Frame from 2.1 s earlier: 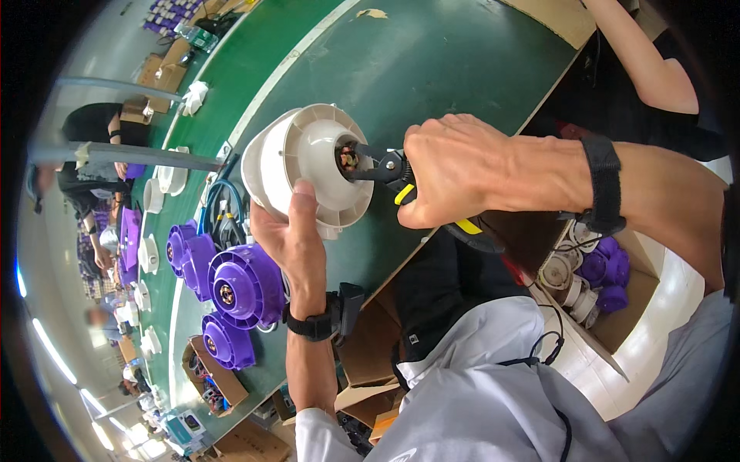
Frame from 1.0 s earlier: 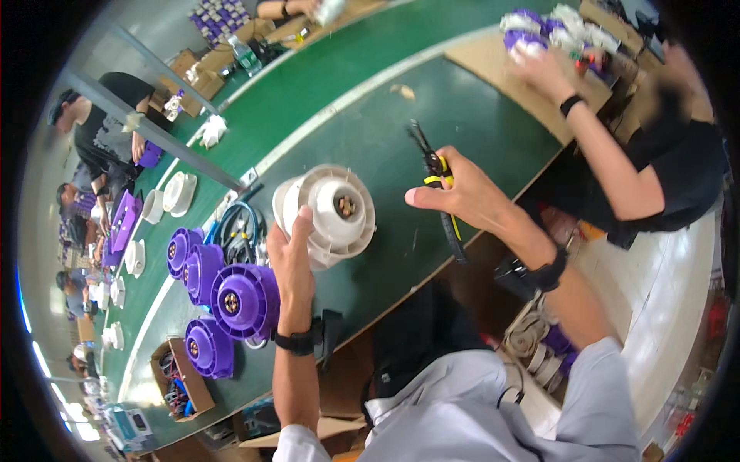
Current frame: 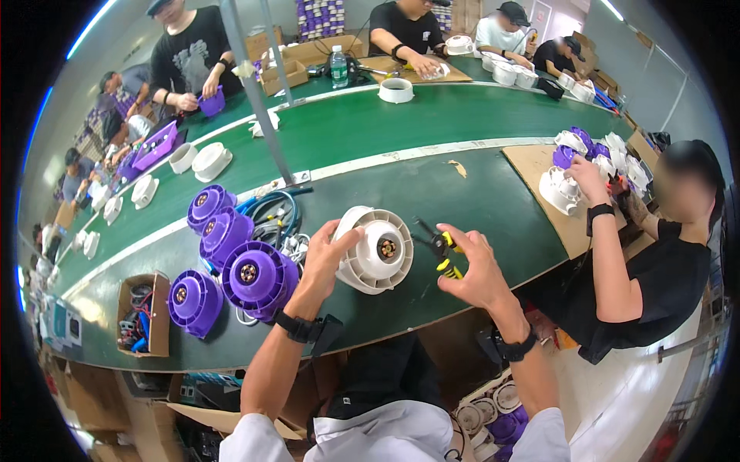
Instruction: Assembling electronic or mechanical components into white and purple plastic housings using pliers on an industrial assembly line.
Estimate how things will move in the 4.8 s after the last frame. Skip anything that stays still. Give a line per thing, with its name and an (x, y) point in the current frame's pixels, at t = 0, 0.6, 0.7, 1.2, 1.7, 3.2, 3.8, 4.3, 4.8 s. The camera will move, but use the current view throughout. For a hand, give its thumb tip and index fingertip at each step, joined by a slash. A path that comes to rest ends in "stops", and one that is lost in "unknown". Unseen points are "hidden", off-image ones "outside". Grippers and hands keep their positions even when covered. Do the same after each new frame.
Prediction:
white round plastic housing: (375, 249) (380, 250) (379, 249) (376, 239) (369, 232) (364, 233) (362, 238) (373, 248) (375, 247)
black and yellow pliers: (444, 252) (438, 260) (436, 260) (432, 262) (414, 277) (415, 282) (464, 242) (432, 266) (431, 273)
left hand: (358, 230)/(356, 225) (372, 228)/(364, 220) (373, 229)/(362, 222) (386, 228)/(365, 211) (378, 235)/(362, 212) (365, 224)/(351, 204) (351, 213)/(351, 206) (365, 217)/(367, 215) (376, 219)/(369, 221)
right hand: (443, 279)/(443, 226) (446, 281)/(441, 232) (447, 281)/(442, 235) (441, 281)/(445, 246) (411, 295)/(419, 270) (413, 301)/(422, 274) (443, 255)/(465, 226) (424, 282)/(435, 240) (433, 291)/(440, 243)

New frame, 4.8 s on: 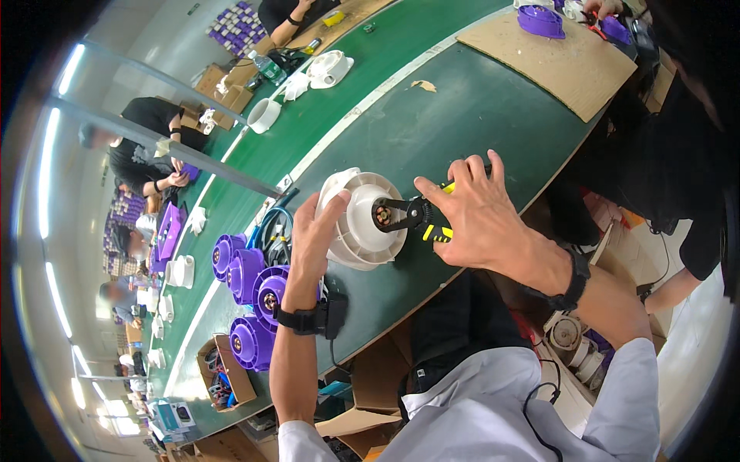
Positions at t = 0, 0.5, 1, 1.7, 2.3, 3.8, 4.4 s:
white round plastic housing: (363, 219) (358, 216) (349, 209) (350, 208) (351, 204) (348, 217) (354, 218)
black and yellow pliers: (431, 217) (430, 217) (421, 225) (416, 231) (418, 231) (418, 240) (422, 244)
left hand: (343, 195)/(348, 196) (354, 197)/(343, 194) (361, 225)/(332, 201) (356, 226)/(334, 200) (358, 218)/(341, 200) (356, 236)/(324, 217) (362, 232)/(328, 211)
right hand: (445, 235)/(424, 181) (445, 233)/(432, 191) (427, 246)/(424, 216) (432, 250)/(443, 228) (432, 247)/(442, 223) (441, 253)/(442, 237) (448, 260)/(448, 238)

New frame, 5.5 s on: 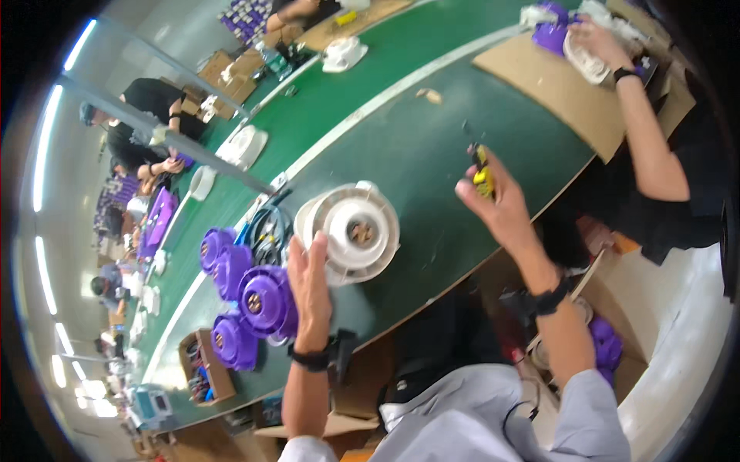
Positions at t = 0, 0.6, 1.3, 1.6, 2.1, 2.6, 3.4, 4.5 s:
white round plastic housing: (350, 233) (368, 234) (356, 233) (355, 233) (358, 228) (340, 231) stops
black and yellow pliers: (481, 176) (488, 183) (438, 249) (435, 246) (426, 254) (410, 255) stops
left hand: (316, 238)/(316, 230) (348, 245)/(347, 228) (365, 258)/(341, 235) (372, 257)/(343, 238) (371, 252)/(344, 227) (354, 257)/(330, 231) (350, 255)/(330, 230) (349, 249)/(329, 224)
right hand: (459, 185)/(473, 155) (471, 216)/(469, 170) (449, 278)/(443, 221) (443, 273)/(438, 221) (436, 275)/(444, 243) (432, 273)/(435, 247) (429, 277)/(435, 249) (431, 277)/(435, 255)

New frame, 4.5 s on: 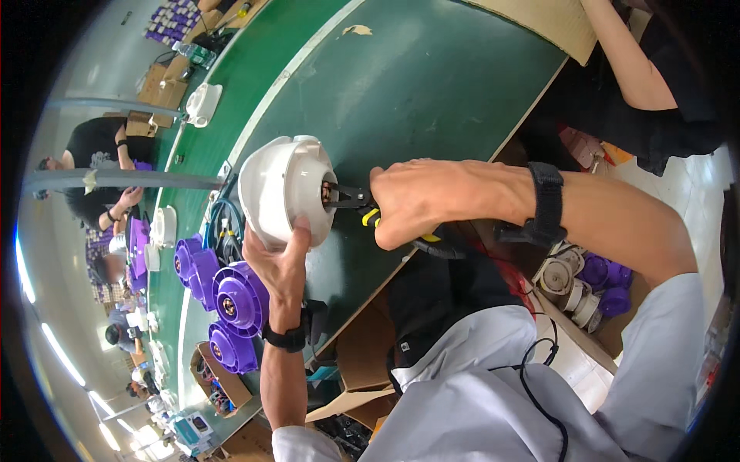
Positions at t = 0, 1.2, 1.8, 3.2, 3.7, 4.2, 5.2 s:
white round plastic housing: (287, 193) (300, 190) (313, 190) hidden (283, 206) stops
black and yellow pliers: (373, 208) (461, 89) (440, 119) hidden (424, 38) (463, 72) (459, 77)
left hand: (299, 217)/(273, 195) (276, 191)/(286, 176) (293, 187)/(310, 182) (430, 29)/(437, 42) (264, 206)/(284, 207) (266, 219)/(263, 222) (165, 426)/(84, 370)
right hand: (399, 226)/(402, 197) (435, 111)/(446, 76) (445, 157)/(432, 102) (536, 86)/(534, 64) (409, 64)/(431, 47) (446, 101)/(445, 69) (447, 96)/(439, 59)

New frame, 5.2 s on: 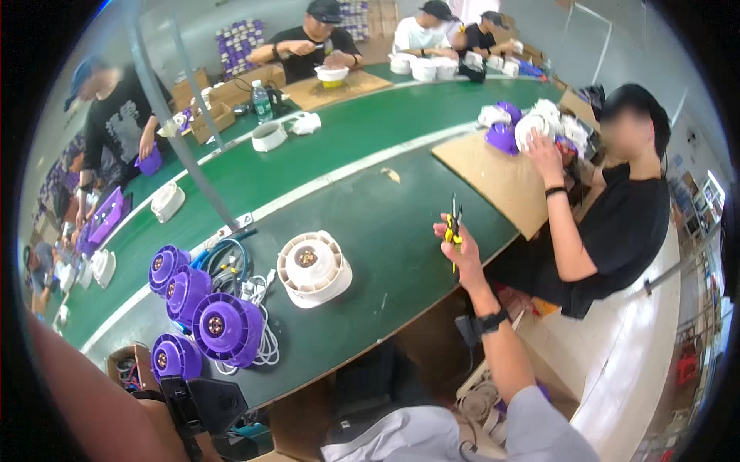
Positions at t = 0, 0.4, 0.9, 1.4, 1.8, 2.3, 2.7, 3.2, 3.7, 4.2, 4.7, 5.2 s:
white round plastic housing: (313, 268) (313, 268) (313, 268) (313, 268) (319, 266) (331, 254) (326, 242) (324, 237) (331, 240) stops
black and yellow pliers: (453, 231) (456, 229) (408, 259) (387, 269) (373, 234) (380, 241) (387, 264) (389, 262) (385, 268) (379, 266) stops
left hand: (234, 351)/(140, 236) (295, 315)/(204, 194) (413, 282)/(386, 263) (385, 274)/(373, 283) (295, 274)/(289, 288) (304, 248)/(301, 247) (311, 247)/(298, 230) (323, 254)/(296, 231) (336, 262)/(309, 233) (333, 260)/(313, 235) (343, 261)/(323, 236) (335, 262)/(314, 231)
right hand: (443, 241)/(444, 216) (448, 253)/(435, 223) (399, 278)/(412, 245) (383, 306)/(395, 259) (376, 257)/(363, 254) (381, 266)/(368, 257) (398, 291)/(402, 246) (397, 292)/(401, 244) (393, 291)/(403, 256) (391, 286)/(396, 260) (379, 282)/(393, 258) (381, 277)/(391, 262)

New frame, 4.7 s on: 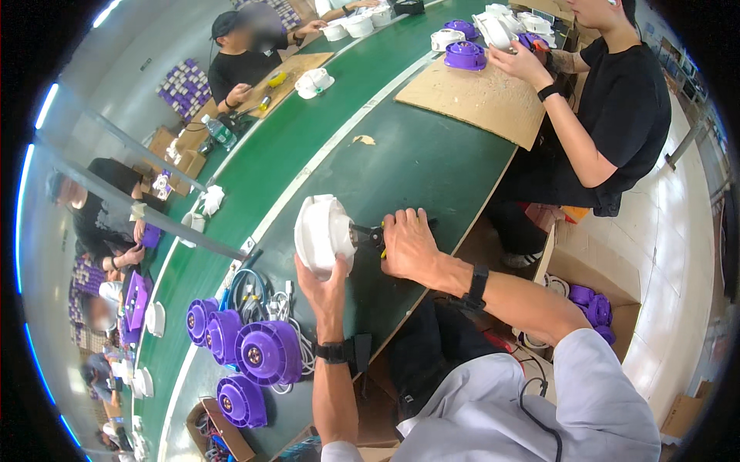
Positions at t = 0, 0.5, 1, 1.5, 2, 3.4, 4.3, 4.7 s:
black and yellow pliers: (384, 237) (379, 240) (378, 245) (374, 237) (368, 237) (370, 252) stops
left hand: (340, 255)/(313, 239) (334, 259)/(304, 237) (336, 249)/(306, 236) (327, 236)/(304, 225) (324, 229)/(304, 219) (313, 248)/(298, 238) (326, 239)/(309, 230) (328, 230)/(312, 221)
right hand: (390, 257)/(394, 228) (388, 252)/(393, 233) (392, 254)/(394, 236) (390, 255)/(393, 236) (386, 255)/(388, 242) (388, 267)/(391, 241) (396, 274)/(393, 265) (395, 272)/(390, 264)

